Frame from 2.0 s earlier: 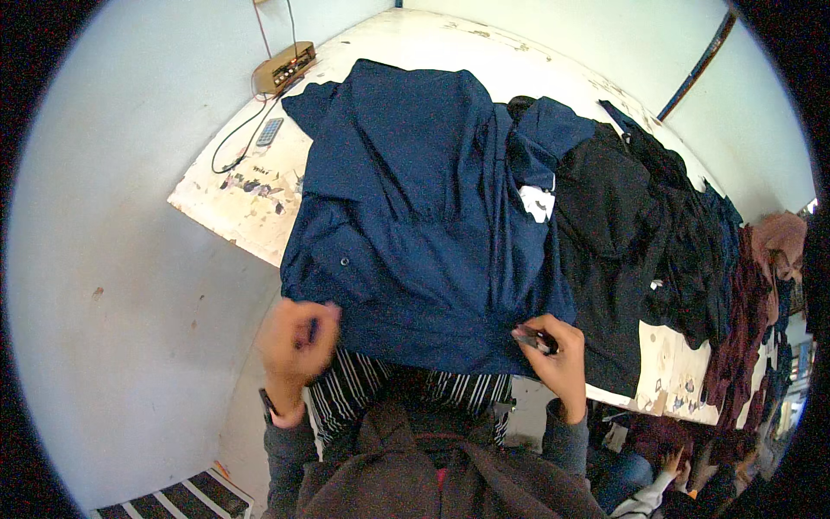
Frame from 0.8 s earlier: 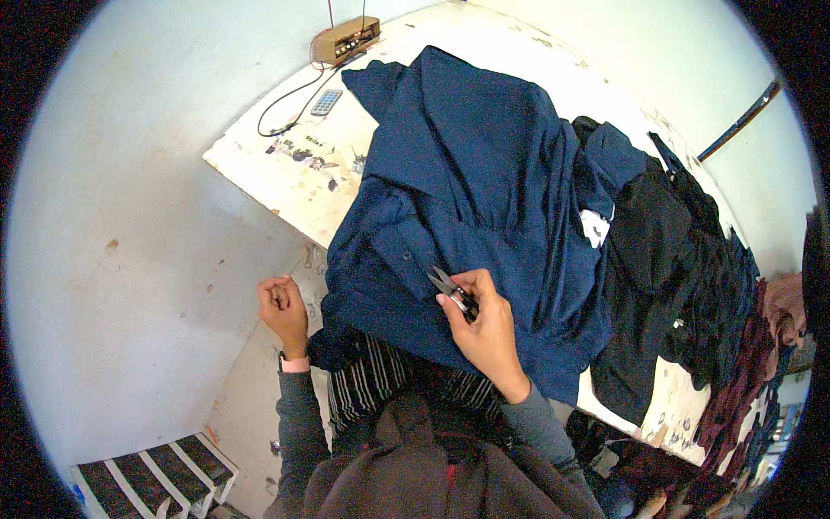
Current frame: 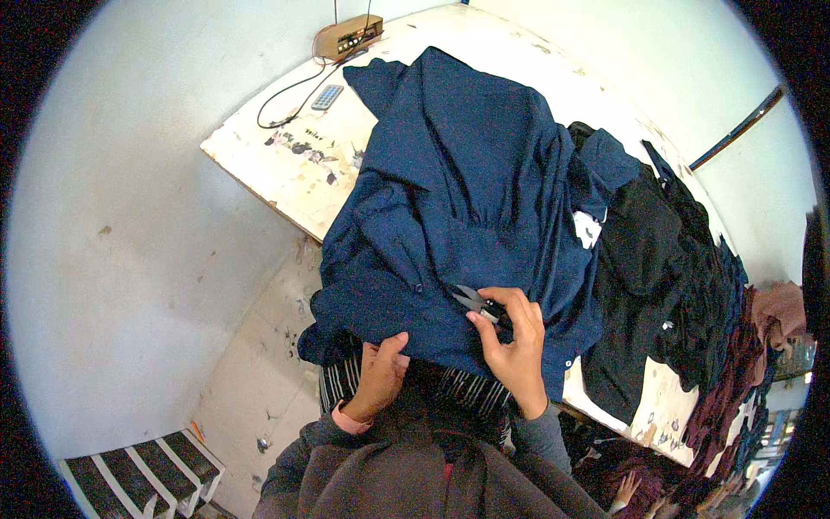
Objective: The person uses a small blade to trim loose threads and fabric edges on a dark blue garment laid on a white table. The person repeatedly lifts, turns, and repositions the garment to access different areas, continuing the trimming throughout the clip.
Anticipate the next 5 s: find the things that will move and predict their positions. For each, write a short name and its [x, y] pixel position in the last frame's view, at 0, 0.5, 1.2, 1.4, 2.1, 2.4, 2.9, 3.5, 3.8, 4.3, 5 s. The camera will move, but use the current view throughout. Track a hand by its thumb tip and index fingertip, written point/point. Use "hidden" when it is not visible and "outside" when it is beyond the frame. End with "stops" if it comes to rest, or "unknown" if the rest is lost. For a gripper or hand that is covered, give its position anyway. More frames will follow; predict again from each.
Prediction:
dark blue garment: [460, 223] [469, 223] [472, 226] [476, 229] [474, 226] [475, 227] [484, 228] [479, 222] [462, 209] [480, 226] [483, 225]
black thread snips: [482, 306] [459, 302] [516, 323] [499, 345] [546, 329] [533, 336] [507, 352] [525, 352] [499, 359] [508, 377] [521, 406]
left hand: [400, 327]/[401, 315] [401, 333]/[401, 322] [452, 353]/[451, 333] [447, 346]/[452, 328] [439, 347]/[444, 338] [457, 352]/[454, 332] [453, 341]/[453, 315] [410, 288]/[401, 253] [364, 263]/[358, 242] [455, 357]/[453, 373] [454, 326]/[451, 353]
right hand: [474, 314]/[485, 297] [457, 311]/[463, 295] [508, 332]/[519, 316] [493, 354]/[503, 337] [536, 326]/[544, 318] [522, 333]/[534, 323] [498, 359]/[513, 344] [504, 352]/[521, 337] [491, 366]/[499, 343] [476, 384]/[477, 392] [491, 398]/[501, 383]

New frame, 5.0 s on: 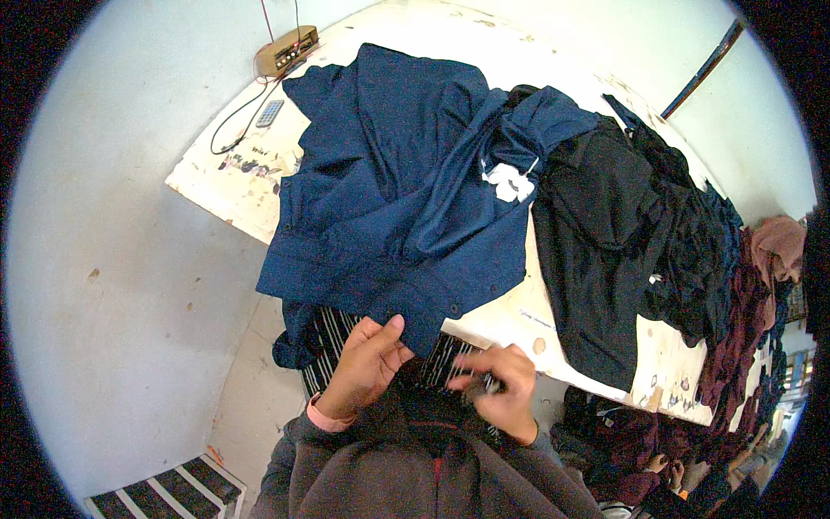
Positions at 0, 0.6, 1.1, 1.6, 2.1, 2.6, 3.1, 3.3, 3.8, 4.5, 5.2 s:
dark blue garment: [405, 201] [405, 200] [401, 204] [433, 207] [429, 213] [424, 217] [420, 217] [420, 216] [429, 214] [435, 214] [437, 213]
black thread snips: [485, 383] [493, 339] [508, 337] [637, 324] [547, 321] [493, 353] [433, 383] [455, 366] [476, 319] [476, 324] [550, 292]
left hand: [398, 307]/[395, 334] [404, 330]/[410, 342] [445, 341]/[457, 359] [339, 294]/[340, 259] [390, 317]/[396, 318] [394, 326]/[393, 289] [392, 335]/[384, 292] [393, 340]/[386, 297] [245, 294]/[225, 300] [262, 294]/[271, 295] [351, 291]/[387, 254]
right hand: [452, 378]/[457, 361] [475, 333]/[484, 323] [471, 333]/[502, 307] [622, 311]/[642, 301] [523, 321]/[542, 300] [452, 368]/[433, 358] [434, 385]/[426, 361] [423, 361]/[433, 324] [481, 322]/[462, 308] [485, 328]/[464, 313] [529, 275]/[518, 268]

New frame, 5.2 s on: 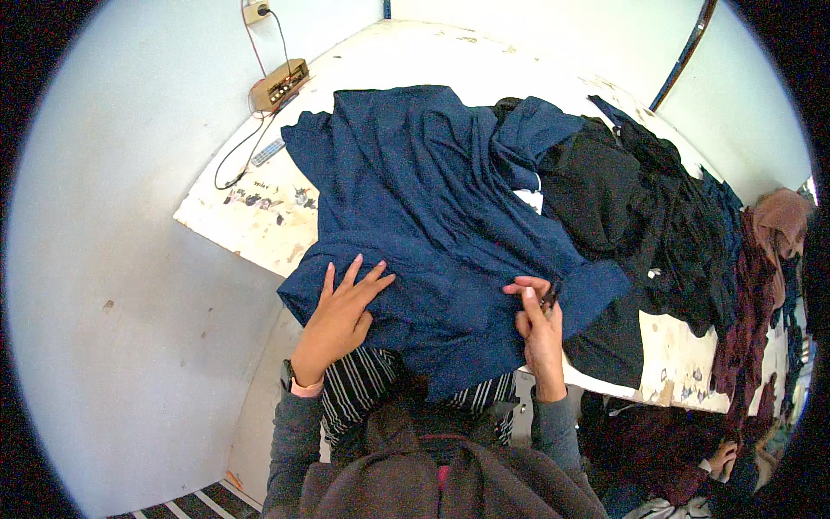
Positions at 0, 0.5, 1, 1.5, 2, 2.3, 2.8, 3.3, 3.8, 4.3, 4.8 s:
black thread snips: [550, 300] [493, 336] [452, 375] [477, 346] [464, 335] [449, 333] [487, 319] [507, 302] [496, 309] [479, 309] [439, 335]
left hand: [359, 313]/[391, 276] [427, 366]/[424, 330] [422, 347]/[401, 315] [436, 361]/[422, 320] [433, 355]/[430, 329] [431, 360]/[429, 332] [392, 349]/[328, 314] [383, 333]/[407, 296] [402, 328]/[399, 320] [398, 323]/[400, 337] [408, 330]/[404, 339]
right hand: [528, 286]/[517, 280] [463, 323]/[491, 296] [439, 377]/[454, 351] [453, 341]/[479, 306] [458, 344]/[468, 325] [450, 342]/[455, 323] [454, 315]/[458, 308] [477, 293]/[480, 289] [473, 298]/[480, 293] [462, 304]/[474, 291] [438, 341]/[444, 327]

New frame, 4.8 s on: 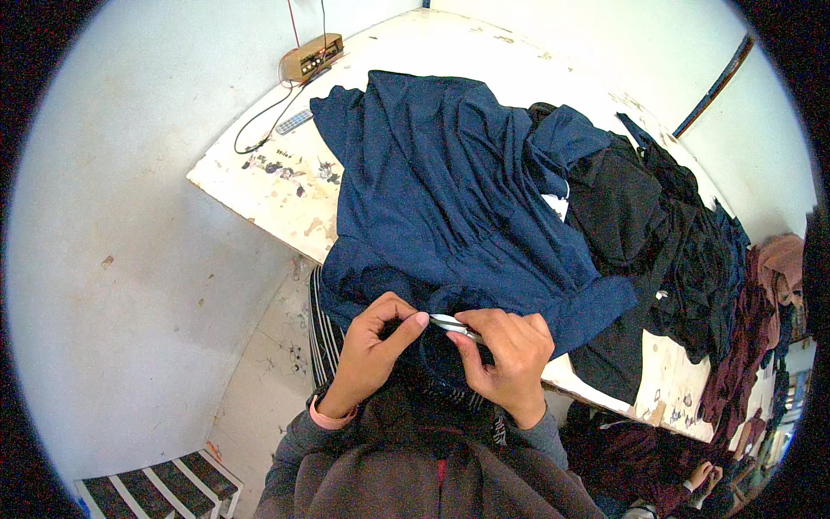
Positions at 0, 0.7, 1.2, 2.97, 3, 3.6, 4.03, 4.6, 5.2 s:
black thread snips: [456, 327] [444, 328] [444, 327] [491, 317] [488, 312] [477, 316] [479, 382] [505, 305] [423, 370]
left hand: [424, 319]/[417, 328] [408, 306]/[424, 314] [410, 303]/[427, 311] [436, 299]/[435, 275] [443, 300]/[440, 279] [377, 250]/[376, 259] [320, 227]/[319, 226] [418, 404]/[395, 393] [398, 346]/[392, 335]
right hand: [454, 334]/[462, 320] [445, 336]/[455, 324] [452, 338]/[459, 322] [458, 308]/[458, 303] [456, 308]/[456, 304] [446, 314]/[454, 307] [468, 363]/[454, 357] [472, 290]/[483, 299] [436, 361]/[423, 331]

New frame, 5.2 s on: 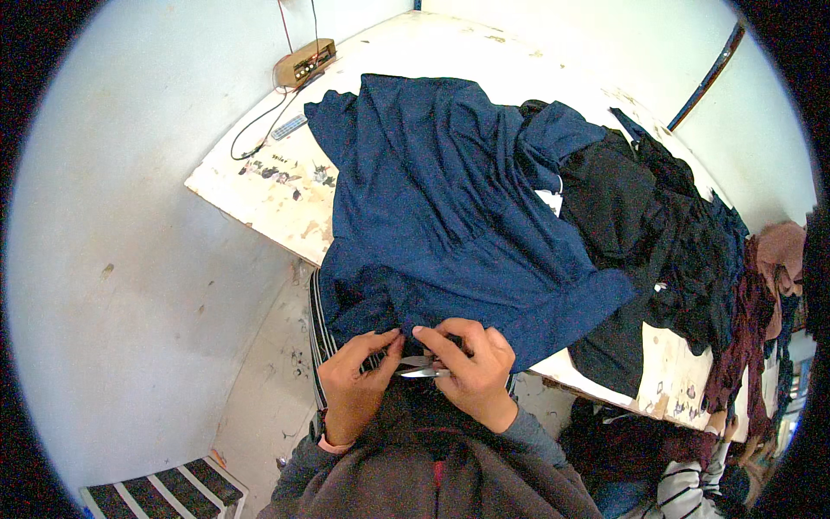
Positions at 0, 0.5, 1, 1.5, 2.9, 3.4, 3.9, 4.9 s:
black thread snips: [423, 367] [417, 379] hidden hidden [546, 293] [448, 363] [504, 310] [453, 354]
left hand: [397, 344]/[391, 333] [400, 355]/[372, 351] [411, 369]/[416, 340] [410, 384]/[407, 347] [415, 354]/[402, 314] [427, 356]/[421, 321] [418, 358]/[407, 347] [415, 362]/[409, 346]
right hand: [435, 358]/[421, 328] [425, 367]/[410, 336] [426, 360]/[412, 345] [424, 382]/[404, 371] [521, 285]/[519, 271] [457, 349]/[446, 332] [489, 300]/[480, 298] [433, 357]/[456, 351]

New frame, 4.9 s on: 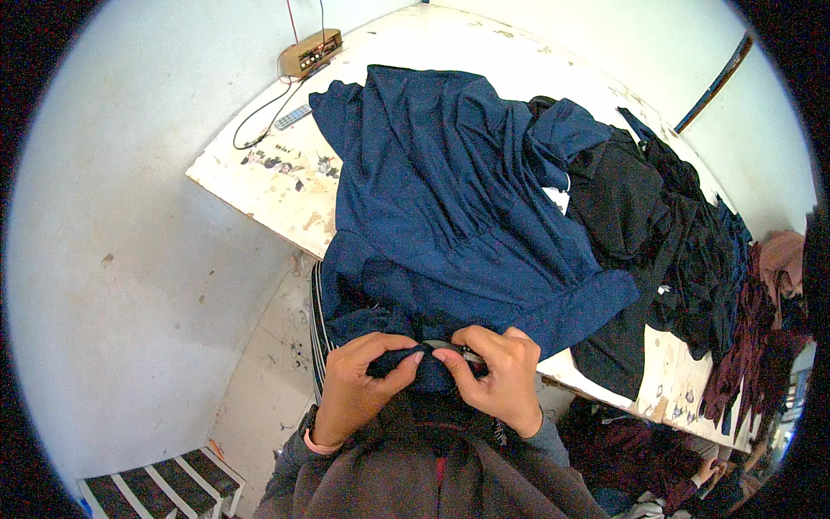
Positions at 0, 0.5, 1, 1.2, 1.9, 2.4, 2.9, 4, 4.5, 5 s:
dark blue garment: [454, 227] [454, 230] [452, 225] [426, 219] [411, 208] [445, 203] [441, 220] [476, 219] [487, 212] [488, 217]
black thread snips: [454, 352] [453, 354] [527, 300] [481, 386] [516, 146] hidden hidden [680, 269] [666, 271] hidden
left hand: [415, 359]/[409, 343] [392, 341]/[382, 325] [355, 270]/[343, 262] [244, 256]/[243, 255] [376, 289]/[370, 268] [421, 305]/[408, 255] unknown
right hand: [433, 354]/[457, 349] [433, 358]/[454, 348] [534, 307]/[534, 284] [468, 395]/[454, 376] [495, 139]/[498, 142] [714, 228]/[706, 212] [682, 249]/[681, 247] [669, 255]/[667, 266] [659, 253]/[656, 260] [691, 187]/[678, 181]

